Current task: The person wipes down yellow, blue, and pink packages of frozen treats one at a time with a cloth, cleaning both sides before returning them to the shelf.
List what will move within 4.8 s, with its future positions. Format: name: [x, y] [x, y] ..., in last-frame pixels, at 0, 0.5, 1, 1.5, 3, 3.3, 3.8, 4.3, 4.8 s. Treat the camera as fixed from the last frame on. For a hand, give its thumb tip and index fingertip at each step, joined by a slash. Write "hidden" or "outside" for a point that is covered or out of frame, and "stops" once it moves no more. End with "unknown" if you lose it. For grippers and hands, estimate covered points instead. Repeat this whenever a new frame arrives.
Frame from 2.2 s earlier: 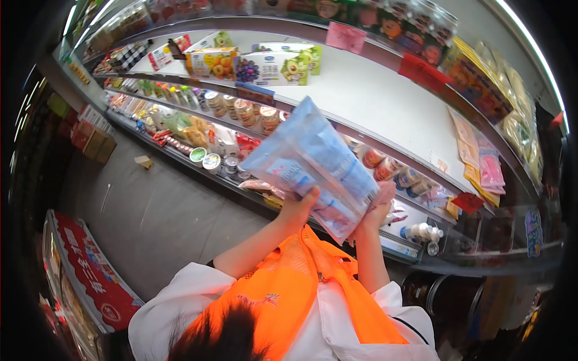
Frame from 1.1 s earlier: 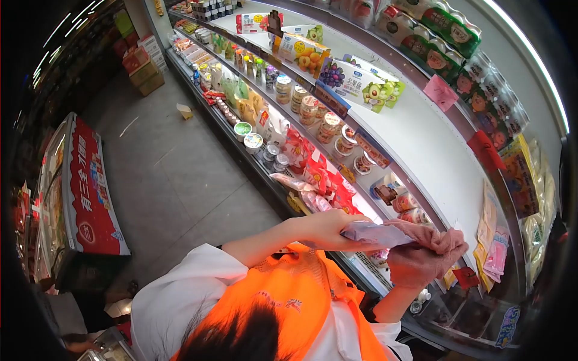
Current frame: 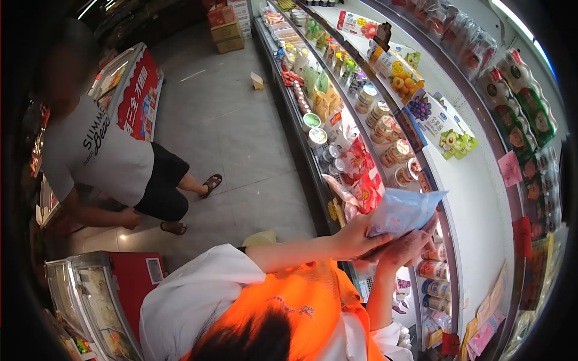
blue frozen treat package: [404, 213] [404, 248] [387, 264] [410, 253] [392, 224] [414, 267] [405, 300] [372, 294] [371, 293]
pink cleaning cloth: [402, 244] [396, 220] [410, 252] [430, 289] [397, 265] [415, 295] outside outside outside
left hand: [390, 239]/[394, 220] [386, 263]/[399, 232] [391, 262]/[400, 238] [395, 232]/[409, 233] [369, 197]/[390, 206] [398, 225]/[404, 234] [408, 278]/[408, 273] [374, 280]/[372, 279] [370, 285]/[366, 282]
right hand: [417, 225]/[429, 216] [397, 223]/[408, 218] [413, 252]/[415, 248] [406, 270]/[422, 274] [408, 254]/[407, 253] [424, 287]/[420, 286] outside outside outside

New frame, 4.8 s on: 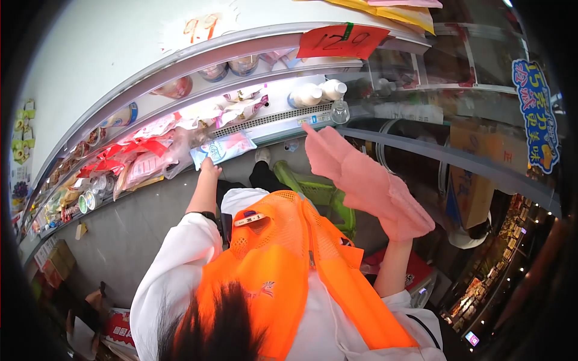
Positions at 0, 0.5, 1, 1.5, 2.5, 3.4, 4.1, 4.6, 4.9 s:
pink cleaning cloth: [370, 183] [365, 199] [290, 179] [315, 169] [399, 187] [429, 158] [423, 235] [391, 202] [308, 231]
pink frozen treat package: outside outside outside outside outside outside outside [330, 38] [249, 148]
left hand: [210, 154]/[208, 154] [311, 213]/[323, 166] [297, 178]/[297, 134] [272, 167]/[252, 132] [462, 125]/[443, 122] [471, 50]/[460, 30] outside [317, 79]/[311, 59] [203, 270]/[194, 196]
right hand: [381, 201]/[387, 183] [422, 193]/[393, 181] [335, 166]/[308, 150] [374, 132]/[354, 123] [413, 168]/[398, 149] [416, 166]/[423, 142] [406, 233]/[412, 223] [371, 199]/[373, 184] [259, 200]/[311, 170]

